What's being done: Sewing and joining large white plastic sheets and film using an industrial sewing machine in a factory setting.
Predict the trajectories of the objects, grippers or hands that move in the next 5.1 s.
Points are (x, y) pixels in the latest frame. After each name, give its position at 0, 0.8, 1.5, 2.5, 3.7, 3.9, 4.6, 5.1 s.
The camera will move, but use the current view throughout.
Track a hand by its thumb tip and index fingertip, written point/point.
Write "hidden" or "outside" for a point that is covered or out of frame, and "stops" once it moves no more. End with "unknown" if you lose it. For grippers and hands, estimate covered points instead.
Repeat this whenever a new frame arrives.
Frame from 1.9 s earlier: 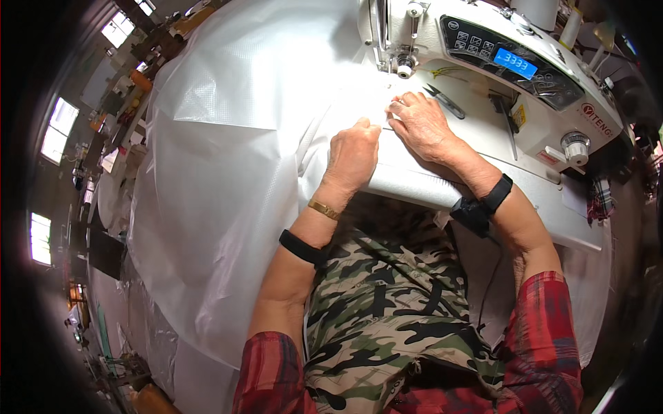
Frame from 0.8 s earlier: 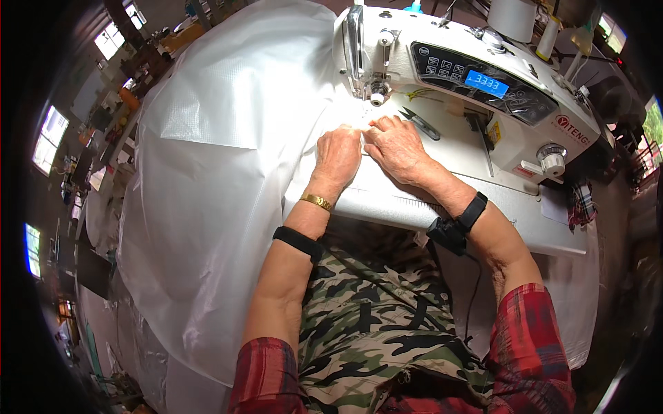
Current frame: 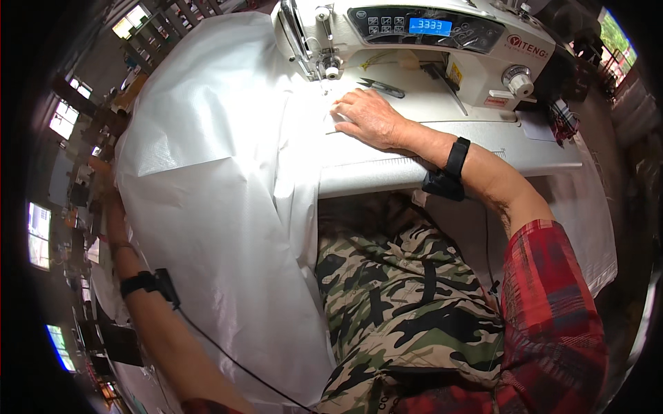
large white plastic sheet with film lining: (223, 191) (235, 254) (234, 262) (165, 265) (191, 273) (229, 265) (273, 224) (271, 235)
left hand: (108, 161)/(102, 161) (119, 342)/(119, 349) (382, 309)/(382, 295) (241, 382)/(216, 381) unknown
right hand: (339, 127)/(333, 111) (359, 137)/(356, 125) (266, 245)/(255, 240) (255, 270)/(245, 244) (321, 295)/(319, 287) (353, 311)/(349, 303) (348, 98)/(354, 96) (344, 94)/(348, 89)

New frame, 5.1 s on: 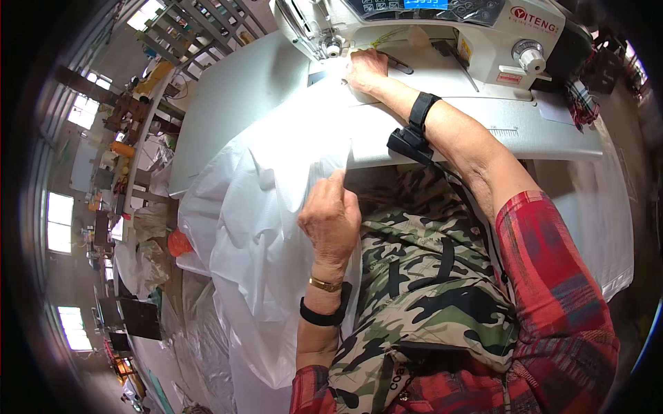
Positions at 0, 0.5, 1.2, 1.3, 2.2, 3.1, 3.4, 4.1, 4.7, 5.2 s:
large white plastic sheet with film lining: (275, 212) (292, 200) (285, 232) (286, 235) (278, 243) (283, 259) (290, 259) (286, 238) (288, 243) (296, 246)
left hand: (345, 191)/(346, 171) (389, 186)/(390, 173) (305, 259)/(280, 254) (303, 259)/(278, 255) (219, 269)/(229, 261) (208, 256)/(218, 248) (211, 242)/(214, 244) (314, 250)/(318, 251) (346, 251)/(345, 256) (354, 254)/(359, 256)
right hand: (345, 72)/(350, 67) (345, 70)/(349, 62) (389, 241)/(392, 228) (381, 236)/(383, 225) (336, 218)/(334, 218) (307, 301)/(322, 301) (336, 351)/(352, 342) (388, 216)/(389, 209) (372, 256)/(377, 254) (363, 274)/(366, 264)

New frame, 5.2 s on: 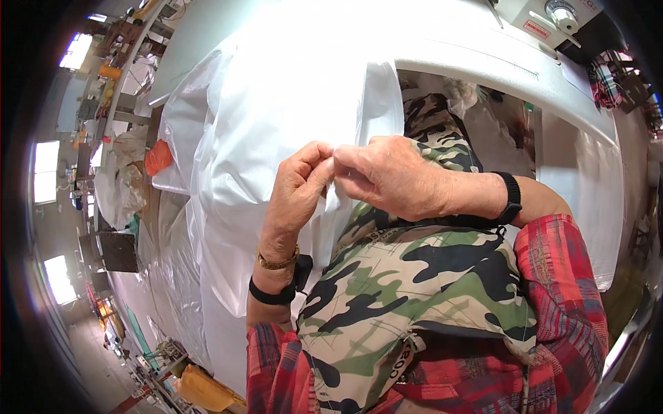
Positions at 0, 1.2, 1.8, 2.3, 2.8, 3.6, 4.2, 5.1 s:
large white plastic sheet with film lining: (269, 140) (263, 132) (256, 141) (245, 114) (248, 107) (267, 92) (260, 91) (257, 86)
left hand: (336, 157)/(342, 162) (352, 140)/(353, 145) (357, 147)/(354, 147) (288, 138)/(282, 148) (283, 158)/(285, 160) (270, 21)/(268, 17) (333, 4)/(331, 6) (347, 7)/(339, 10)
right hand: (344, 180)/(349, 169) (394, 116)/(404, 108) (363, 177)/(374, 171) (348, 107)/(343, 100) (331, 154)/(334, 140) (343, 72)/(350, 66) (345, 73)/(351, 66) (345, 80)/(351, 70)

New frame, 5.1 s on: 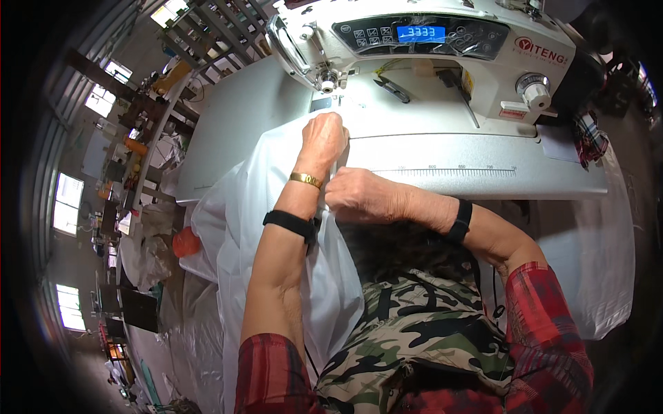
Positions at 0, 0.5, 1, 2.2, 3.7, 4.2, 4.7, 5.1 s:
large white plastic sheet with film lining: (269, 217) (263, 224) (267, 230) (267, 232) (265, 232) (268, 227) (271, 237) (276, 257)
left hand: (339, 128)/(333, 131) (338, 124)/(343, 123) (343, 128)/(348, 125) (339, 123)/(342, 115) (340, 122)/(339, 118) (340, 121)/(339, 115) (332, 150)/(334, 145) (359, 271)/(344, 271)
right hand: (340, 215)/(343, 208) (346, 117)/(342, 107) (343, 113)/(345, 113) (357, 123)/(350, 118) (352, 125)/(353, 119) (352, 120)/(352, 114) (368, 186)/(365, 164) (366, 274)/(374, 272)

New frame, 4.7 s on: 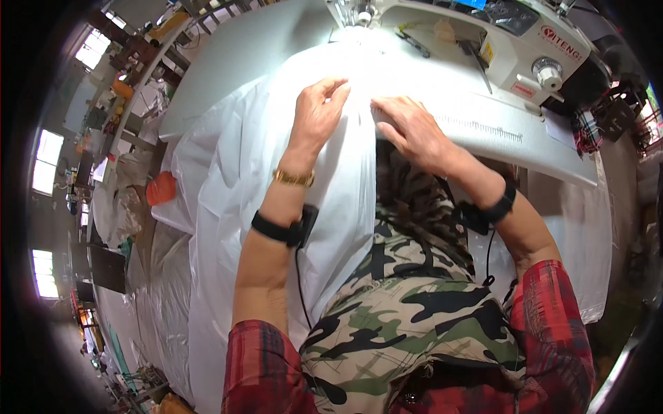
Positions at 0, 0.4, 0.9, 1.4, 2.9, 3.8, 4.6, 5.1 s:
large white plastic sheet with film lining: (264, 171) (268, 193) (267, 202) (268, 199) (256, 195) (258, 196) (252, 202) (247, 192)
left hand: (346, 87)/(347, 84) (360, 214)/(345, 212) (333, 218)/(333, 215) (340, 206)/(327, 213) (334, 216)/(330, 224) (312, 224)/(313, 219) (318, 204)/(310, 201) (304, 213)/(303, 190)
right hand: (380, 126)/(378, 105) (366, 220)/(371, 221) (361, 212)/(361, 207) (329, 270)/(324, 257) (343, 277)/(345, 269) (334, 145)/(335, 140) (333, 166)/(326, 156) (318, 174)/(322, 159)

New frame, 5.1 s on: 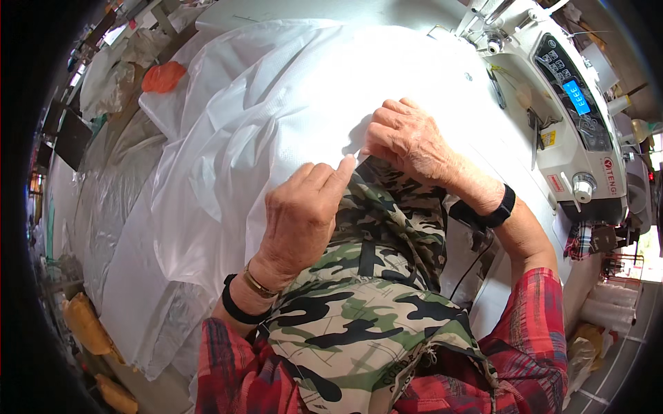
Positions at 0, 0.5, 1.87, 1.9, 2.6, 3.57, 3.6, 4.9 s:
large white plastic sheet with film lining: (280, 129) (271, 124) (286, 125) (286, 125) (297, 94) (321, 86) (320, 85) (307, 83)
left hand: (334, 185)/(348, 163) (344, 178)/(350, 165) (368, 195)/(363, 196) (369, 194)/(361, 197) (392, 143)/(384, 145) (408, 127)/(401, 128) (409, 123)/(402, 124) (439, 80)/(431, 80)
right hand: (364, 152)/(376, 141) (395, 120)/(410, 106) (434, 86)/(446, 82) (430, 89)/(444, 86) (432, 85)/(445, 77) (435, 89)/(439, 77) (435, 88)/(440, 76) (444, 83)/(443, 76)

